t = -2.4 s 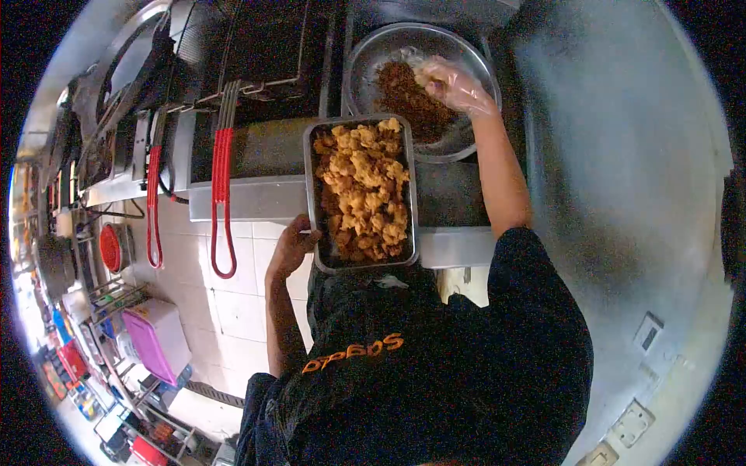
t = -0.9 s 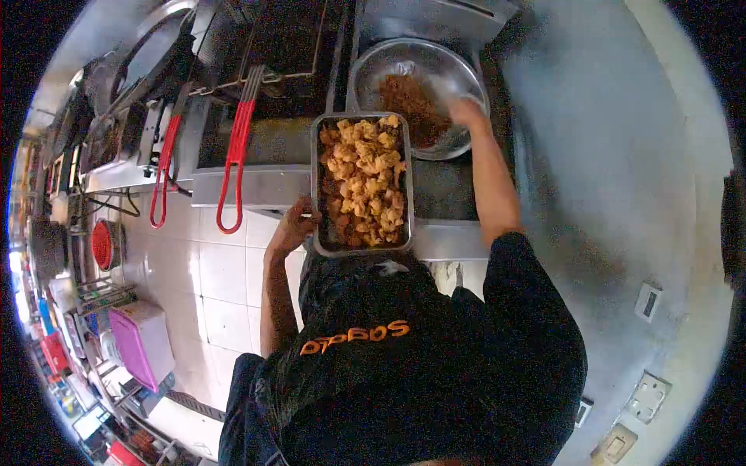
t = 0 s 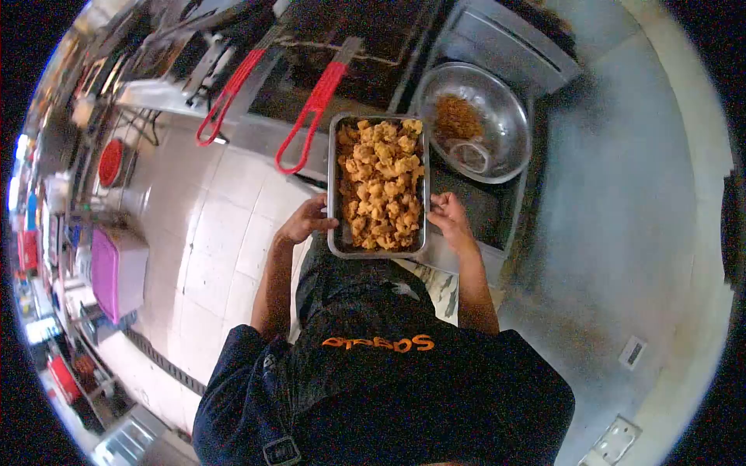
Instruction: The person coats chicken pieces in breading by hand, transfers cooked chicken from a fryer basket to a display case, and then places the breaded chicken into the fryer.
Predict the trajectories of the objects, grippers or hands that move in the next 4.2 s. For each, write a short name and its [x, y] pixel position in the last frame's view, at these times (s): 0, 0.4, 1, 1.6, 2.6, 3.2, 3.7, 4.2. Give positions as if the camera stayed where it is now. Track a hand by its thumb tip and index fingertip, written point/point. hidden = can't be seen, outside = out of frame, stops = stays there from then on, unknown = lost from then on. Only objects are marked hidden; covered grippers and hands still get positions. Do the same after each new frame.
small steel tray of fried chicken bites: [379, 185] [261, 215] [232, 224] [243, 221] [133, 288] [86, 299] [63, 281] [47, 223]
left hand: [337, 225]/[340, 205] [249, 269]/[245, 250] [256, 270]/[242, 265] [287, 231]/[272, 242] [154, 287]/[155, 297] [95, 306]/[97, 312] [69, 295]/[69, 296] [49, 239]/[50, 238]
right hand: [428, 214]/[435, 203] [321, 213]/[325, 197] [264, 181]/[265, 173] [302, 153]/[303, 154] [172, 212]/[175, 212] [115, 246]/[118, 248] [67, 263]/[71, 261] [54, 216]/[56, 214]

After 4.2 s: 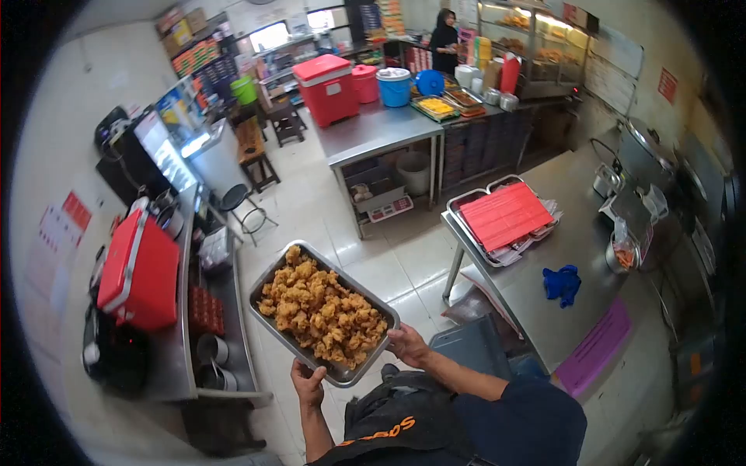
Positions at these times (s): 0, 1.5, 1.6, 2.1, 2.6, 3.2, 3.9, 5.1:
small steel tray of fried chicken bites: [323, 313] [472, 107] [481, 105] [511, 94] [537, 89] [546, 75] [545, 68] [547, 46]
sliding glass door of the display case: hidden hidden hidden [528, 70] [528, 70] [528, 70] [499, 65] [521, 41]
left hand: [324, 368]/[312, 355] [455, 115]/[455, 112] [463, 112]/[463, 110] [498, 100]/[498, 98] [527, 95]/[527, 93] [541, 81]/[539, 81] [544, 76]/[542, 75] [543, 52]/[542, 52]
right hand: [391, 333]/[381, 324] [491, 125]/[491, 134] [499, 124]/[498, 132] [526, 144]/[524, 146] [539, 140]/[539, 144] [527, 98]/[528, 101] [526, 90]/[523, 89] [559, 56]/[559, 57]

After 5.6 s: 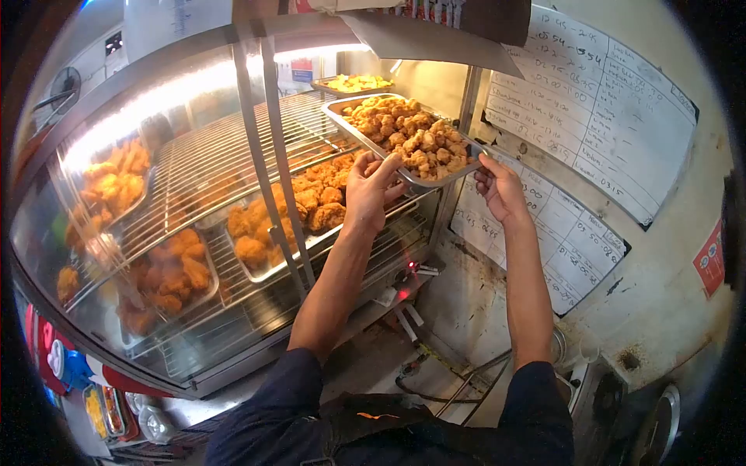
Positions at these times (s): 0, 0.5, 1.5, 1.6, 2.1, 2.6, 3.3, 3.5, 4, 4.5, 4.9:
small steel tray of fried chicken bites: [404, 139] [333, 102] [294, 73] [294, 73] [294, 73] [294, 73] hidden hidden hidden hidden hidden
sliding glass door of the display case: [181, 216] [161, 195] [205, 154] [233, 147] [288, 161] [345, 144] [158, 313] [158, 313] hidden hidden hidden
left hand: [398, 160]/[390, 158] [251, 252]/[227, 242] [335, 240]/[329, 216] [348, 233]/[345, 212] [199, 275]/[166, 273] [258, 274]/[227, 246] [192, 461]/[190, 449] outside unknown
right hand: [486, 156]/[485, 160] [402, 100]/[401, 101] [401, 192]/[396, 186] [413, 233]/[409, 228] [398, 302]/[394, 299] [278, 303]/[297, 258] [239, 327]/[245, 319] [167, 418]/[174, 419] outside unknown

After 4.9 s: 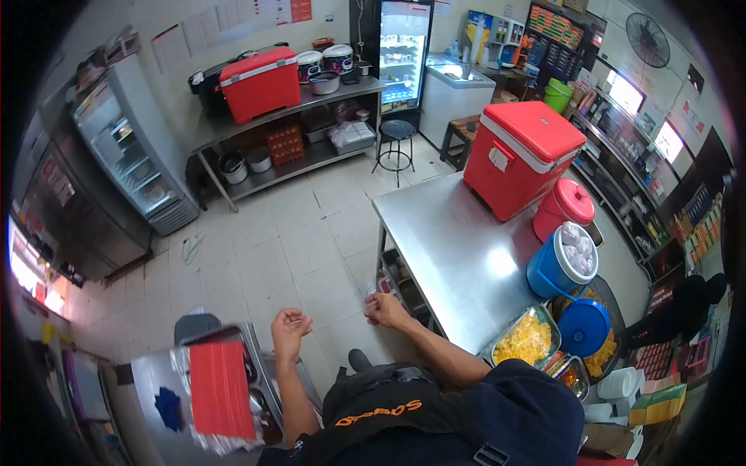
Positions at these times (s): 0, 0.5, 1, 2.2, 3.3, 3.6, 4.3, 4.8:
left hand: [302, 316]/[301, 317] [302, 199]/[300, 189] [247, 130]/[250, 124] [91, 217]/[90, 225] [51, 316]/[52, 327] [46, 324]/[48, 334] unknown
right hand: [368, 308]/[371, 311] [278, 196]/[280, 182] [264, 137]/[260, 145] [120, 184]/[120, 187] [50, 291]/[51, 299] [48, 320]/[47, 327] unknown

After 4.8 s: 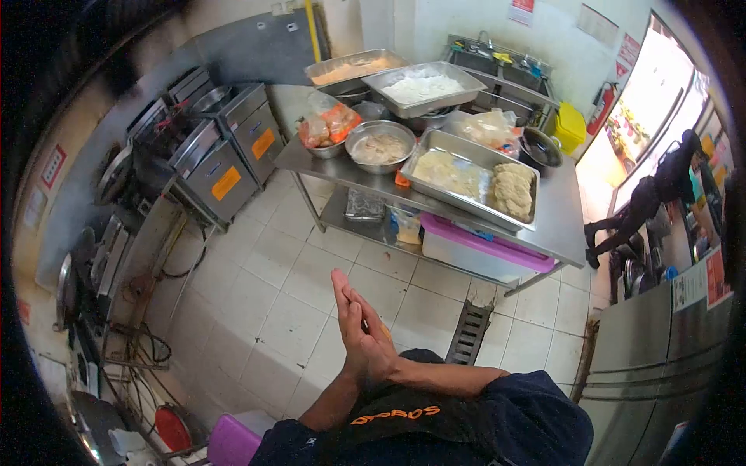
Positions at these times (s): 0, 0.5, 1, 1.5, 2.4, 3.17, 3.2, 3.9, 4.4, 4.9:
left hand: [350, 302]/[339, 274] [274, 262]/[261, 244] [340, 192]/[317, 184] [402, 122]/[382, 117] [402, 107]/[394, 100] [445, 145]/[441, 143] [447, 145]/[442, 143] [469, 161]/[468, 160] [456, 172]/[453, 174] [408, 161]/[403, 167]
right hand: [366, 335]/[356, 295] [319, 263]/[311, 233] [349, 214]/[335, 194] [440, 126]/[429, 118] [435, 169]/[445, 166] [462, 143]/[466, 145] [459, 144]/[462, 146] [486, 143]/[466, 143] [453, 161]/[456, 165] [517, 155]/[521, 159]

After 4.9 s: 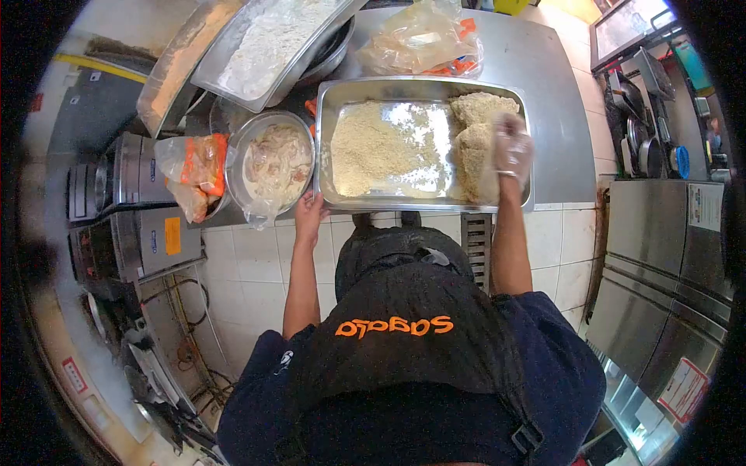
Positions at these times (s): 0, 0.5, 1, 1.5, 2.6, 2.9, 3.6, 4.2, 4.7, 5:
large steel pan of breadcrumbs and breaded chicken: [423, 144] [423, 149] [437, 165] [416, 193] [490, 228] [497, 253] [522, 253] [480, 249] [437, 263] [430, 262]
left hand: [319, 193]/[318, 192] [341, 206]/[334, 195] [331, 212]/[325, 202] [344, 344]/[329, 335] [527, 404]/[506, 416] [527, 416]/[502, 428] [549, 409]/[543, 412] [512, 444]/[497, 433] [478, 457]/[472, 443] [470, 458]/[463, 444]
right hand: [496, 122]/[503, 121] [534, 148]/[533, 156] [505, 113]/[513, 109] [551, 112]/[543, 114] [542, 46]/[522, 47] [564, 53]/[544, 46] [570, 53]/[551, 38] [645, 38]/[616, 5] [606, 75]/[559, 2] [693, 106]/outside

